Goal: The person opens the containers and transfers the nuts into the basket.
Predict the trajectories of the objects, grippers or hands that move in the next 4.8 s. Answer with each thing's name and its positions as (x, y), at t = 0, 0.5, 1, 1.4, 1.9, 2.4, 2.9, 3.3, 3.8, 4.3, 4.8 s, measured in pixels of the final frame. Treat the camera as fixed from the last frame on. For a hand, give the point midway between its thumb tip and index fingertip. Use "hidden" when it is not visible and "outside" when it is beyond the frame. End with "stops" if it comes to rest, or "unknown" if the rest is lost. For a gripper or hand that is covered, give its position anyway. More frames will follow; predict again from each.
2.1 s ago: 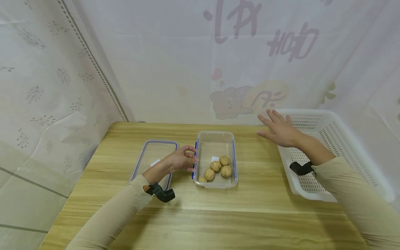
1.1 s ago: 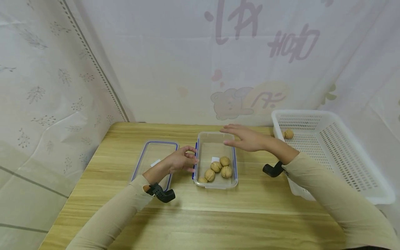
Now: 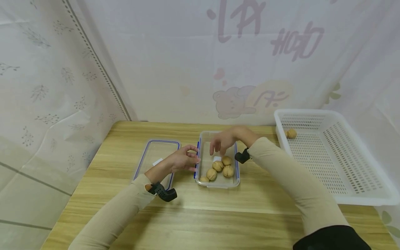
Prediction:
walnut: (226, 160) (226, 160) (226, 161) (224, 159) (220, 149) (231, 135) (254, 119) (278, 108) (298, 110) (305, 122) (306, 132)
right hand: (212, 156) (220, 160) (222, 162) (219, 160) (213, 152) (224, 136) (248, 118) (273, 106) (293, 108) (302, 120) (301, 129)

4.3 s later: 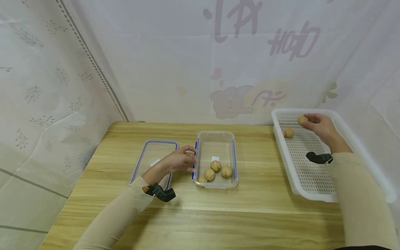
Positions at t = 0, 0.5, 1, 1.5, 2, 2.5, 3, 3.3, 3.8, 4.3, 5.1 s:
walnut: (302, 121) (303, 131) (299, 133) stops
right hand: (299, 119) (299, 128) (295, 130) (294, 130) (297, 125) (293, 121) (281, 121) (272, 121) (253, 125) (236, 131) (213, 141)

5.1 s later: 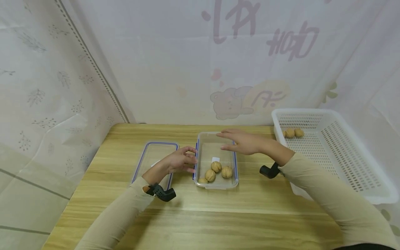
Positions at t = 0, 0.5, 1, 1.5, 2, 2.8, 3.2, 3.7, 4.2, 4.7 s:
walnut: (216, 167) (216, 167) (216, 167) (216, 167) (215, 167) (214, 164) (212, 157) (214, 147) (222, 137) (236, 126)
right hand: (213, 141) (205, 147) (204, 159) (208, 166) (210, 169) (208, 166) (206, 158) (207, 148) (215, 139) (230, 126)

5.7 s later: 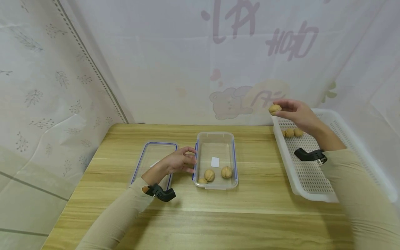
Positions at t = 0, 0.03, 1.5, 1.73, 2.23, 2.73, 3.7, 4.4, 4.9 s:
walnut: (275, 109) (276, 109) (309, 126) (310, 131) (307, 132) stops
right hand: (270, 108) (272, 108) (306, 125) (308, 129) (305, 133) (305, 132) (311, 127) (311, 113) (300, 113)

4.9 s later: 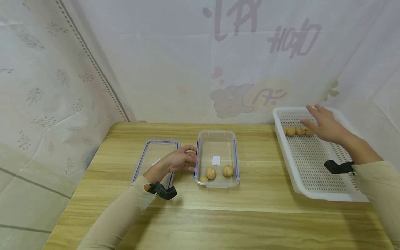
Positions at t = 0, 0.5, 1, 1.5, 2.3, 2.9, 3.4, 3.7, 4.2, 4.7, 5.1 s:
right hand: (302, 112) (283, 115) (263, 121) (246, 125) (219, 136) (206, 147) (202, 154) (202, 157) (202, 170) (202, 176) (204, 176)

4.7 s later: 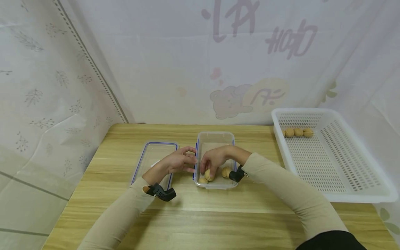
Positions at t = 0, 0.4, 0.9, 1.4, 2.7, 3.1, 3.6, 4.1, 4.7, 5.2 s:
walnut: (209, 175) (209, 175) (208, 171) (210, 164) (225, 143) (235, 137) (258, 128) (278, 123) (290, 126) (288, 133)
right hand: (202, 177) (203, 177) (202, 171) (204, 165) (219, 142) (230, 137) (252, 127) (274, 121) (288, 123) (285, 133)

